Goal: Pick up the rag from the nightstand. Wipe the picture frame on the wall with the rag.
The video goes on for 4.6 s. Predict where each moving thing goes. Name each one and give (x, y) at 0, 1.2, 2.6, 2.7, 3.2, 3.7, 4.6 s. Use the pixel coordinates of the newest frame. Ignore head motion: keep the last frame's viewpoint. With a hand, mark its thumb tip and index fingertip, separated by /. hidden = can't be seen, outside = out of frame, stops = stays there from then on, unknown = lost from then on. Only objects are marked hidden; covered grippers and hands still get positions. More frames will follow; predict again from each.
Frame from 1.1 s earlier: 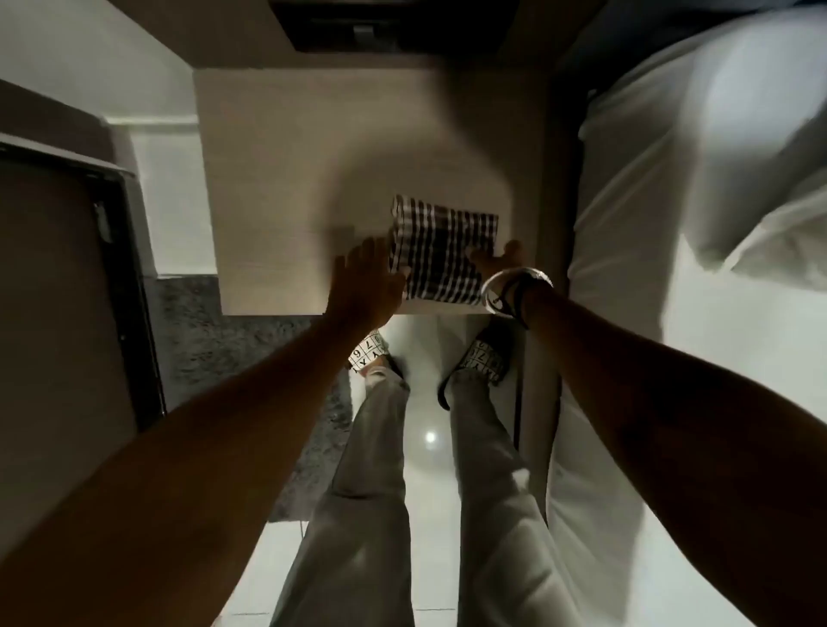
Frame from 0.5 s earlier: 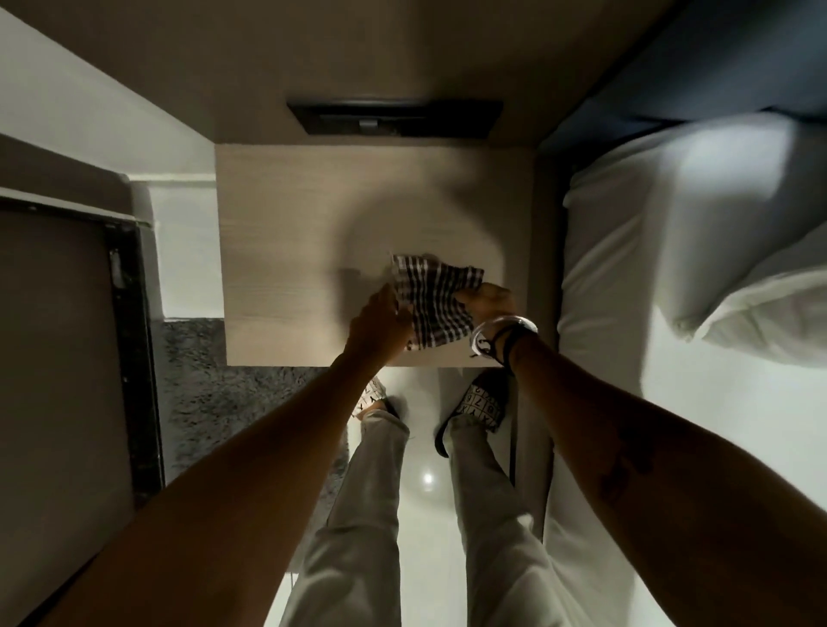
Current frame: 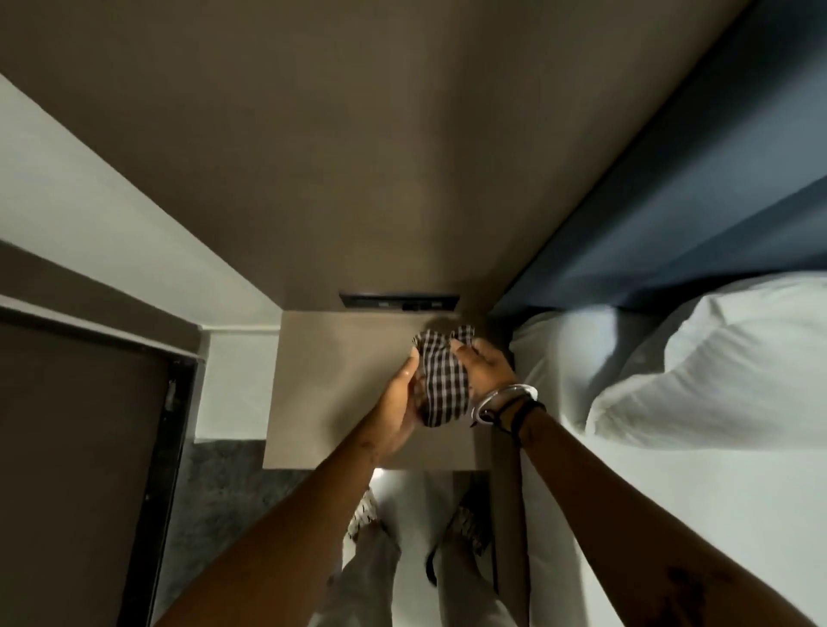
black and white checkered rag: (442, 376) (541, 266) hidden hidden hidden hidden hidden
left hand: (420, 353)/(445, 364) (502, 246)/(492, 271) unknown
right hand: (449, 343)/(453, 355) (581, 225)/(527, 234) unknown

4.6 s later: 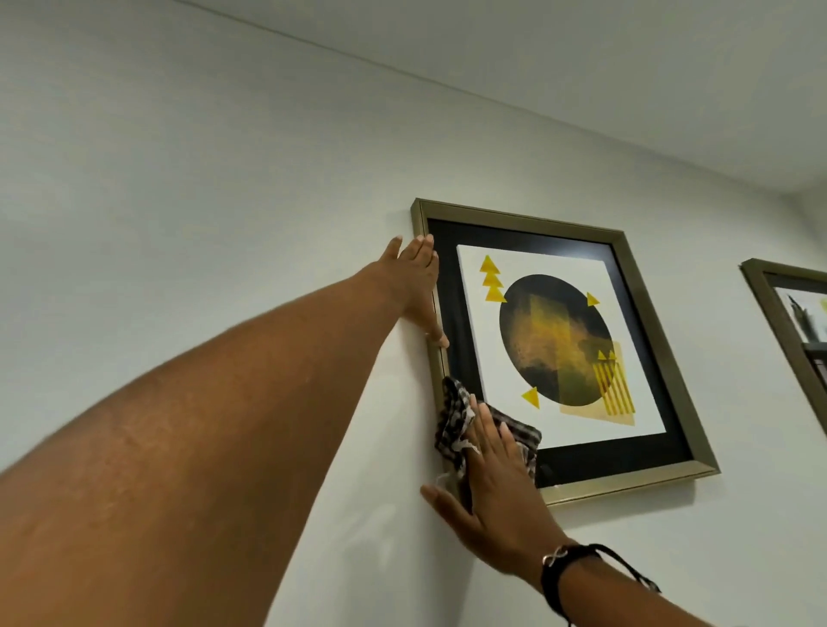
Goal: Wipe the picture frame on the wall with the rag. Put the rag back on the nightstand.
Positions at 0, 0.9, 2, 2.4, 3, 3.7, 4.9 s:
black and white checkered rag: (482, 433) (505, 491) (492, 502) (600, 474) (500, 506) (605, 480) hidden
left hand: (444, 340)/(434, 247) (443, 337)/(431, 247) (440, 338)/(431, 253) (441, 339)/(432, 252) (440, 339)/(430, 254) (441, 338)/(431, 253) outside
right hand: (428, 485)/(460, 403) (477, 566)/(485, 473) (426, 544)/(464, 472) (569, 500)/(579, 467) (430, 538)/(465, 501) (562, 513)/(582, 485) outside

